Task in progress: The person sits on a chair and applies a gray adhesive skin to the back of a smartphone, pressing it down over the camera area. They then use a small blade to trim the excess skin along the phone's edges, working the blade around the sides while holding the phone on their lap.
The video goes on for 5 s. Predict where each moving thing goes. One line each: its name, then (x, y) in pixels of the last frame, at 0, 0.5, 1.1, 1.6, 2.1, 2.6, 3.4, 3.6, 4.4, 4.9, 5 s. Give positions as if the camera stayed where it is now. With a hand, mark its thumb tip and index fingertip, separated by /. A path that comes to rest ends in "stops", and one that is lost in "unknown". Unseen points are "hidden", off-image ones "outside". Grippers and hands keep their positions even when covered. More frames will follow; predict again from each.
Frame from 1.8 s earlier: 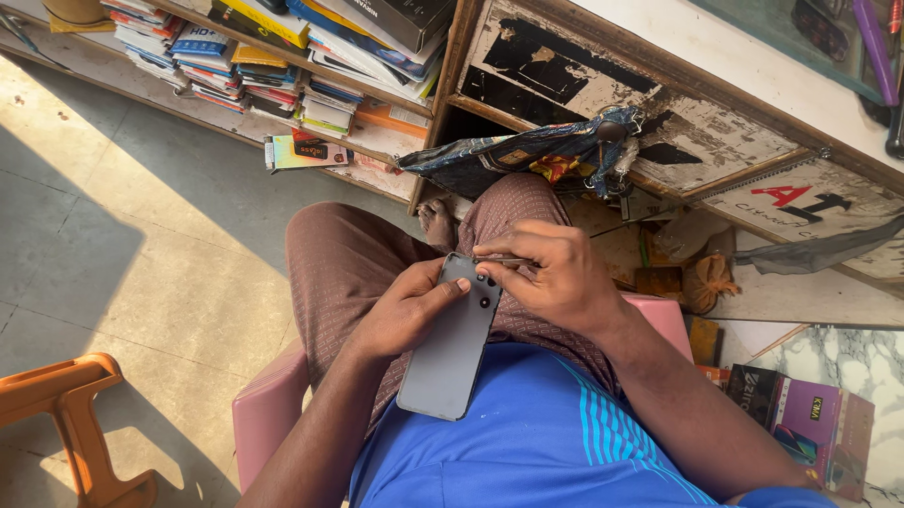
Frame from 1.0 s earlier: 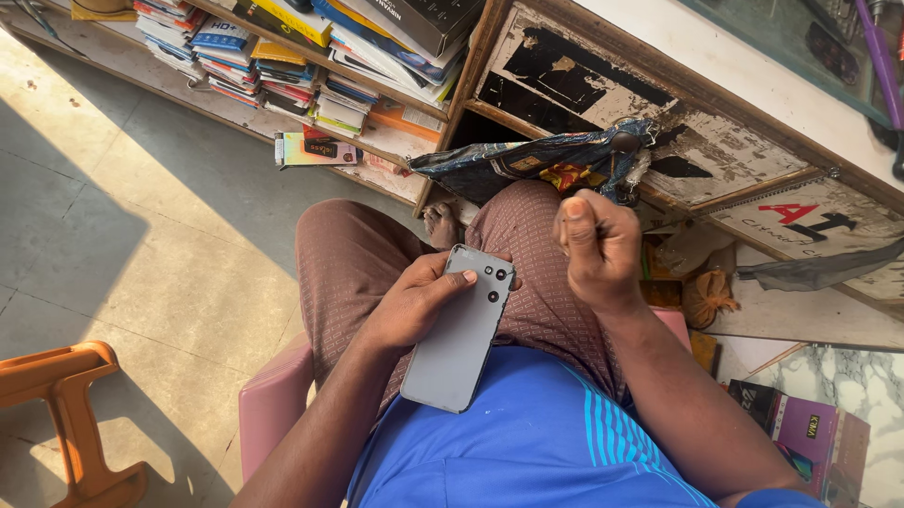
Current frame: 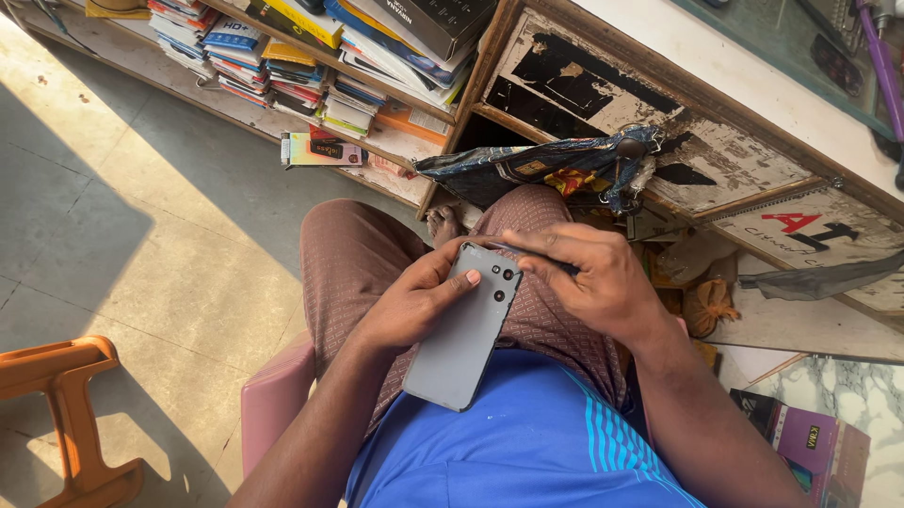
gray smartphone: (462, 327) (460, 342) (459, 347) (460, 343) (461, 348) (463, 354) stops
metal tweezers: (548, 261) (539, 279) (539, 283) (538, 282) (537, 284) (537, 283) (551, 281) (550, 280) (547, 277) (543, 283) (543, 285)
left hand: (482, 275)/(498, 247) (488, 290)/(502, 288) (489, 295)/(501, 295) (487, 291)/(506, 279) (489, 298)/(505, 292) (491, 304)/(503, 298) (495, 312)/(518, 298) (496, 310)/(521, 291) (496, 305)/(516, 298) stops
right hand: (521, 264)/(507, 231) (517, 281)/(513, 269) (514, 281)/(507, 263) (519, 283)/(510, 265) (515, 284)/(507, 270) (516, 290)/(503, 274) (533, 291)/(511, 279) (527, 291)/(514, 278) (530, 291)/(525, 268) (520, 292)/(519, 271) (520, 294)/(519, 272)

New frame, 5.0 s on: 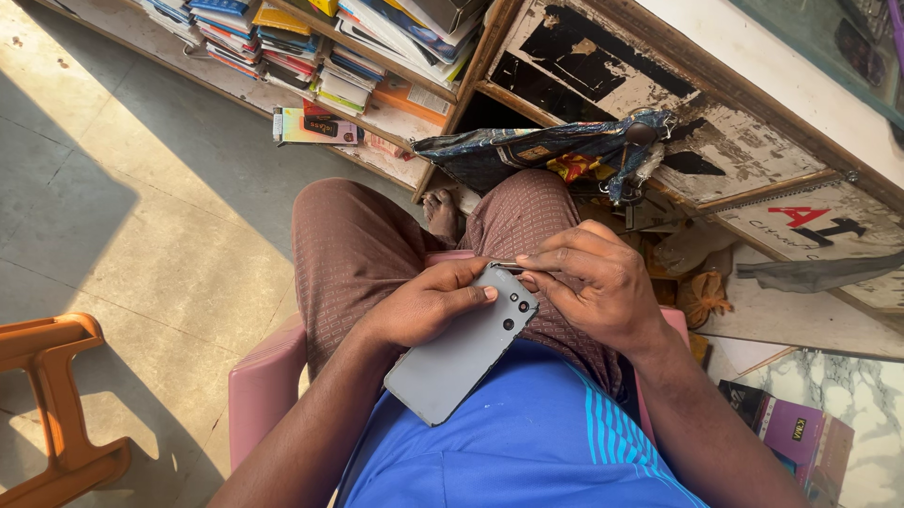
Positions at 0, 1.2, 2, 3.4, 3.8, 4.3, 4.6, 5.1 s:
gray smartphone: (460, 343) (455, 347) (449, 345) (462, 296) (457, 266) (453, 236) (450, 250) (467, 275)
metal tweezers: (545, 272) (551, 267) (544, 263) (549, 268) (533, 293) (545, 292) (552, 254) (579, 269)
left hand: (493, 295)/(513, 280) (492, 303)/(521, 265) (486, 302)/(518, 259) (470, 247)/(486, 228) (449, 219)/(459, 202) (437, 210)/(441, 189) (442, 218)/(444, 189) (459, 250)/(463, 209)
right hand: (521, 281)/(521, 259) (530, 270)/(516, 247) (526, 262)/(522, 247) (534, 269)/(526, 257) (513, 295)/(501, 295) (505, 305)/(494, 281) (538, 261)/(529, 235) (580, 238)/(565, 223)

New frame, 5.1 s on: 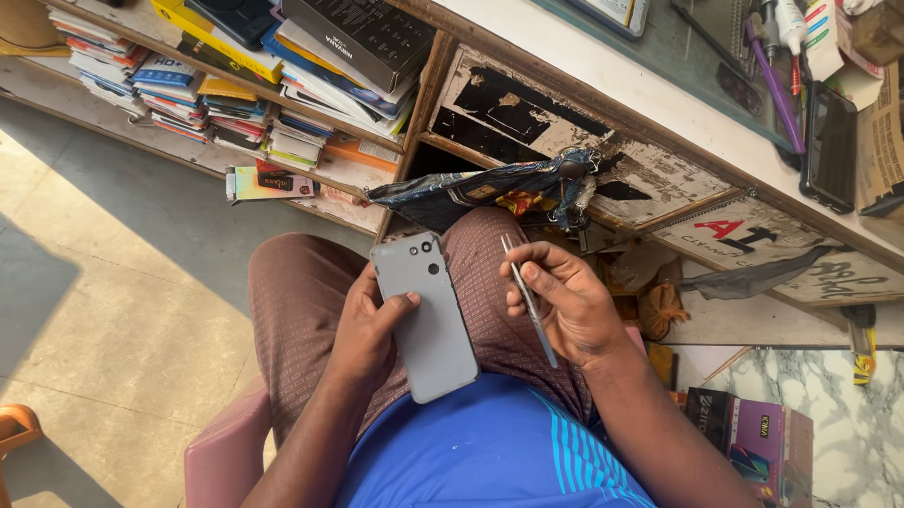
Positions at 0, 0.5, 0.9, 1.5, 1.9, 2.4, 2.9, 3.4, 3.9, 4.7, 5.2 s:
gray smartphone: (425, 317) (449, 330) (412, 317) (401, 319) stops
metal tweezers: (530, 301) (472, 314) (442, 335) (408, 353) (403, 354) (401, 356) (403, 357) (416, 358) (413, 362) (420, 353) (428, 356)
left hand: (414, 294)/(416, 254) (390, 289)/(441, 244) (318, 274)/(404, 280) (301, 282)/(389, 281) (271, 315)/(390, 284) (276, 323)/(392, 290) (275, 324)/(393, 287) (263, 325)/(388, 286) (273, 339)/(396, 296) (272, 331)/(396, 288) (301, 317)/(407, 286)
right hand: (527, 271)/(511, 258) (447, 316)/(430, 290) (425, 343)/(412, 320) (404, 356)/(388, 340) (403, 360)/(385, 340) (409, 360)/(384, 343) (400, 358)/(385, 340) (402, 361)/(391, 343) (400, 359)/(391, 349) (399, 354)/(395, 338) (392, 360)/(390, 339)

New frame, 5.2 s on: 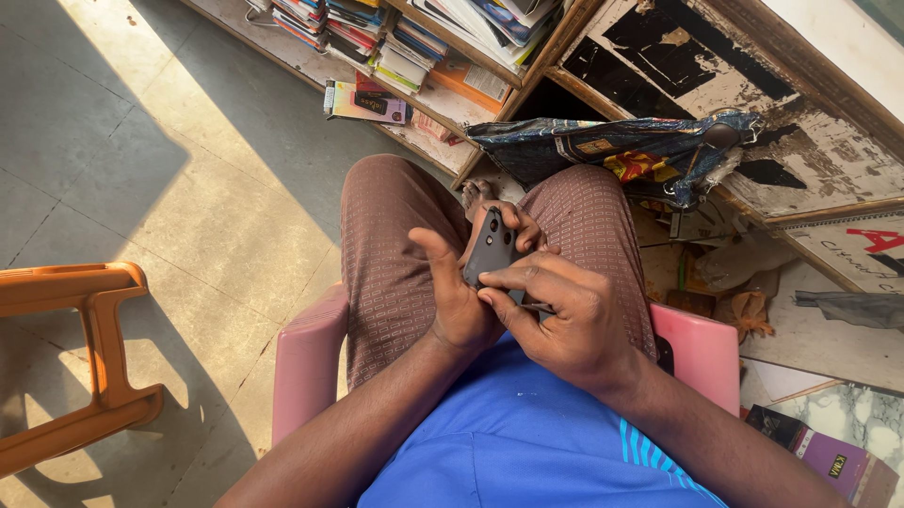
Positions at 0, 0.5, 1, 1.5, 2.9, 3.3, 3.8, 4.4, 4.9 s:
metal tweezers: (525, 303) (522, 304) (540, 288) (510, 291) (505, 295) (511, 274) (515, 249) (559, 207) (622, 200)
left hand: (405, 237)/(512, 229) (442, 238)/(530, 231) (438, 219)/(513, 227) (414, 210)/(501, 224) (403, 223)/(506, 234) (397, 205)/(497, 221) (416, 188)/(496, 202) (386, 192)/(502, 185) (389, 196)/(511, 189)
right hand: (488, 299)/(490, 277) (489, 294)/(514, 283) (506, 297)/(520, 259) (493, 300)/(493, 276) (492, 294)/(490, 279) (491, 271)/(490, 252) (490, 240)/(492, 225) (550, 205)/(546, 188) (612, 189)/(610, 189)

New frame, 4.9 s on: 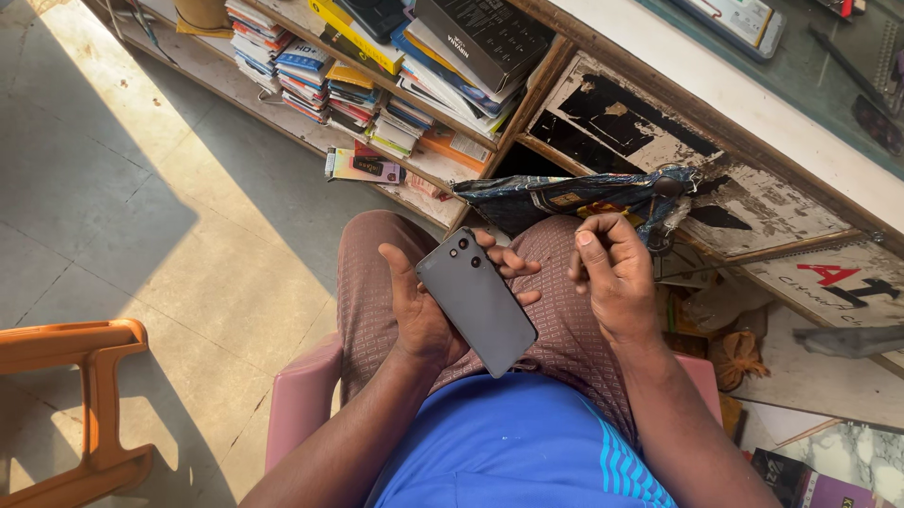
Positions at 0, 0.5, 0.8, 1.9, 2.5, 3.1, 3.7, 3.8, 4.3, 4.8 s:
gray smartphone: (476, 302) (477, 302) (468, 296) (484, 359) (486, 357) (495, 364) (488, 369) (488, 369) (512, 368) (569, 381)
metal tweezers: (593, 247) (584, 262) (569, 281) (591, 310) (602, 300) (671, 275) (605, 328) (606, 325) (635, 348) (702, 372)
left hand: (380, 249)/(490, 240) (389, 248)/(497, 233) (386, 245)/(488, 222) (491, 295)/(551, 291) (496, 290)/(539, 266) (520, 321)/(552, 281) (517, 338)/(542, 312) (516, 338)/(540, 312) (548, 326)/(562, 319) (612, 348)/(627, 335)
right hand: (583, 237)/(582, 238) (558, 253)/(554, 257) (541, 274)/(532, 270) (547, 315)/(555, 274) (586, 304)/(577, 251) (623, 313)/(617, 276) (568, 324)/(564, 302) (570, 325)/(566, 302) (592, 332)/(597, 322) (656, 351)/(664, 342)

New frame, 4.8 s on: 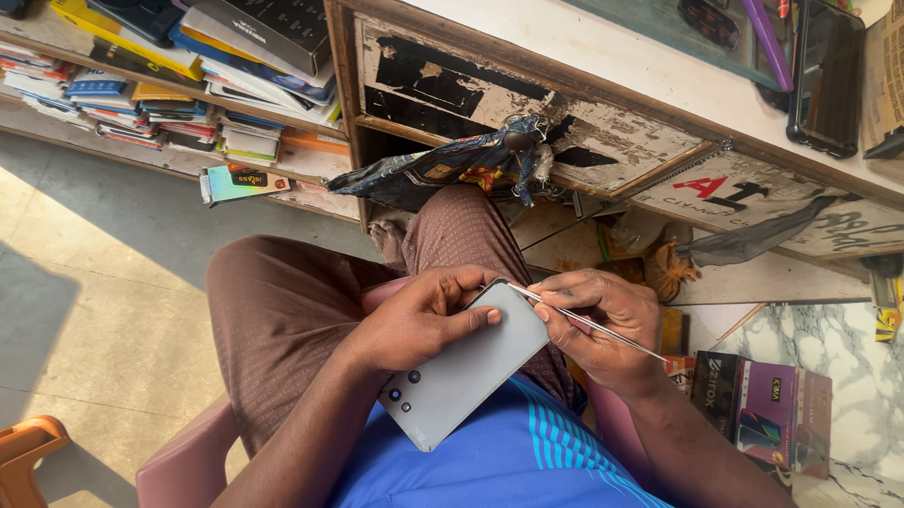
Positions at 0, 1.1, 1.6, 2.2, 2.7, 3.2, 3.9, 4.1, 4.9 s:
gray smartphone: (466, 365) (470, 371) (470, 374) (473, 379) (471, 377) (468, 376) (469, 383) (468, 386) (441, 386)
metal tweezers: (588, 322) (589, 330) (591, 325) (589, 268) (592, 263) (601, 275) (587, 266) (577, 264) (569, 260)
left hand: (500, 320)/(518, 299) (503, 327)/(522, 303) (505, 328)/(521, 308) (513, 334)/(542, 310) (509, 332)/(535, 303) (506, 330)/(530, 304) (510, 337)/(535, 321) (513, 338)/(534, 328) (492, 360)/(500, 345)
right hand: (541, 312)/(547, 301) (540, 316)/(547, 308) (539, 317)/(550, 310) (561, 287)/(554, 279) (571, 283)/(558, 273) (560, 296)/(559, 281) (560, 291)/(553, 286) (555, 289)/(547, 286) (576, 259)/(553, 262)

